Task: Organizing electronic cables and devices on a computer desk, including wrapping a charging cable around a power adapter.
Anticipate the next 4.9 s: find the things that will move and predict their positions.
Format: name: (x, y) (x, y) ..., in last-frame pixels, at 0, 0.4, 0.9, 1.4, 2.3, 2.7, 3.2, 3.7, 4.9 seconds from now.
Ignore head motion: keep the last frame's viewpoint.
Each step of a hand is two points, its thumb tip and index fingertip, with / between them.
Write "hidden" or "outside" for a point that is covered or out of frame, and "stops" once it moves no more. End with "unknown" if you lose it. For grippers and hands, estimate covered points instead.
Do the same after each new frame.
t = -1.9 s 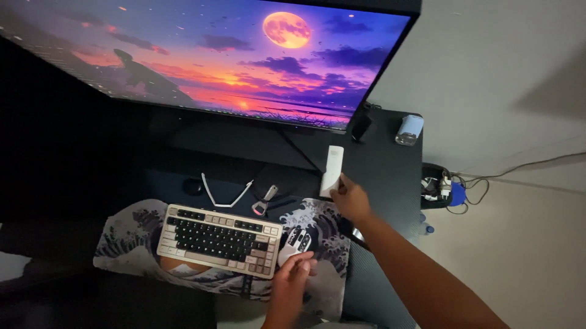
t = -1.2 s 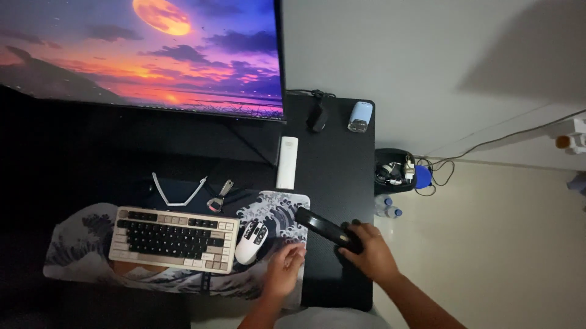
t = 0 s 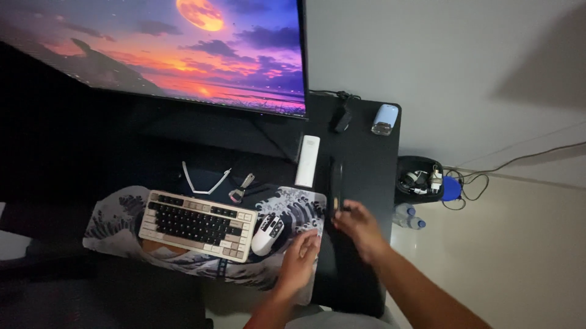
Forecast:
long black case: (336, 190) (324, 163) stops
small flat black device: (256, 190) (256, 190) (256, 190) (256, 190) (256, 190) (257, 187) (235, 207) (260, 197) (285, 169)
left hand: (317, 241)/(319, 232) (299, 258)/(304, 251) (290, 254)/(297, 248) (296, 257)/(301, 251) (241, 252)/(249, 243) (198, 248)/(207, 235) (234, 220)/(231, 219) (256, 213)/(260, 201) (281, 176)/(284, 170)
right hand: (339, 214)/(342, 204) (322, 189)/(329, 182) (316, 185)/(327, 175) (319, 188)/(330, 178) (280, 210)/(278, 197) (262, 201)/(263, 185) (234, 228)/(239, 222) (255, 218)/(259, 217) (290, 232)/(289, 229)

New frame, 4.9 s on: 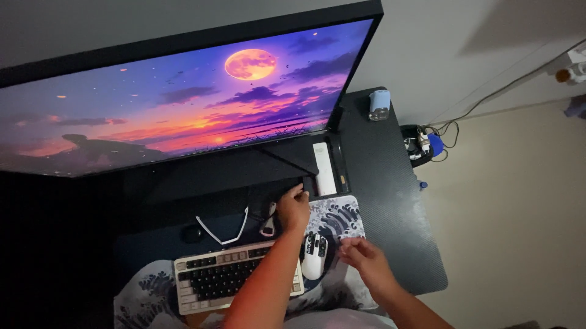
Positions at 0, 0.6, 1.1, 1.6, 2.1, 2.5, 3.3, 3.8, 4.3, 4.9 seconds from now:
small white cleaning brush: (269, 220) (269, 220) (269, 220) (269, 220) (272, 220) (291, 227) (312, 223) (307, 188) (308, 182) (307, 182)
left hand: (306, 193)/(304, 186) (314, 197)/(303, 185) (315, 201)/(304, 187) (263, 281)/(266, 270) (242, 287)/(248, 276) (257, 257)/(262, 250) (312, 238)/(309, 229) (302, 196)/(302, 193) (306, 188)/(302, 182) (274, 235)/(269, 223)
right hand: (345, 245)/(341, 243) (355, 247)/(348, 248) (360, 250)/(357, 255) (286, 239)/(290, 237) (278, 227)/(283, 229) (299, 230)/(301, 232) (321, 241)/(321, 235) (353, 241)/(346, 245) (365, 245)/(359, 251) (329, 243)/(324, 248)

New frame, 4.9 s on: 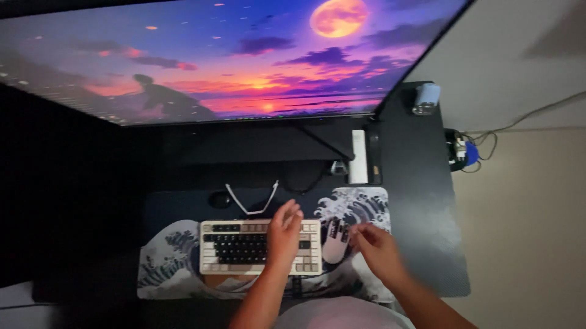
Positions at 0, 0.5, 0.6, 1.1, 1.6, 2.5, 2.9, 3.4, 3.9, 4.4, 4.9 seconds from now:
short black cable: (302, 189) (302, 190) (302, 187) (310, 175) (313, 172) (312, 166) stops
white V-shaped stand: (254, 205) (254, 205) (254, 205) (254, 205) (254, 205) (254, 205) (254, 205) (257, 189) (274, 176) (276, 168) (275, 167)
left hand: (299, 213)/(295, 201) (297, 193)/(287, 183) (299, 191)/(291, 181) (306, 179)/(300, 170) (310, 183)/(303, 171) (245, 215)/(246, 205) (233, 217)/(230, 212) (249, 202)/(247, 189) (271, 186)/(261, 175) (276, 179)/(265, 167) (240, 218)/(240, 204)
right hand: (354, 229)/(348, 233) (310, 192)/(316, 184) (311, 188)/(318, 176) (331, 216)/(332, 200) (346, 227)/(345, 210) (321, 224)/(316, 216) (273, 207)/(276, 201) (261, 195)/(271, 188) (279, 179)/(285, 170) (283, 179)/(289, 160) (301, 228)/(300, 210)

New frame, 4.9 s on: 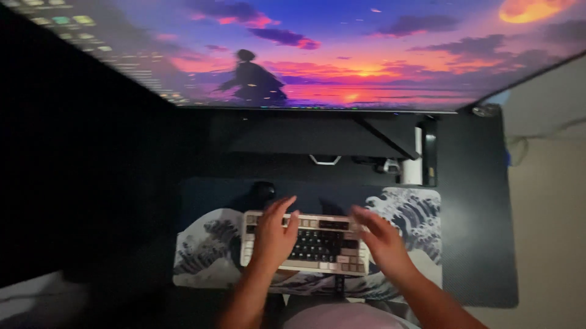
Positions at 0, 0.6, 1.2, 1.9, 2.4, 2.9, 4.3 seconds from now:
black oval earbud case: (263, 190) (265, 181) (269, 176) (284, 159) (289, 159) (289, 159) hidden
white and black mouse: (387, 241) (387, 241) (387, 241) (387, 241) (387, 241) (393, 244) (422, 257)
left hand: (297, 213)/(295, 198) (294, 201)/(274, 177) (293, 210)/(275, 181) (310, 185)/(291, 156) (376, 278)/(372, 250) (403, 262)/(377, 226) (314, 295)/(308, 280)
right hand: (359, 228)/(355, 209) (366, 254)/(349, 233) (371, 259)/(357, 242) (383, 262)/(372, 243) (420, 275)/(413, 258) (402, 257)/(397, 243) (389, 284)/(381, 260)

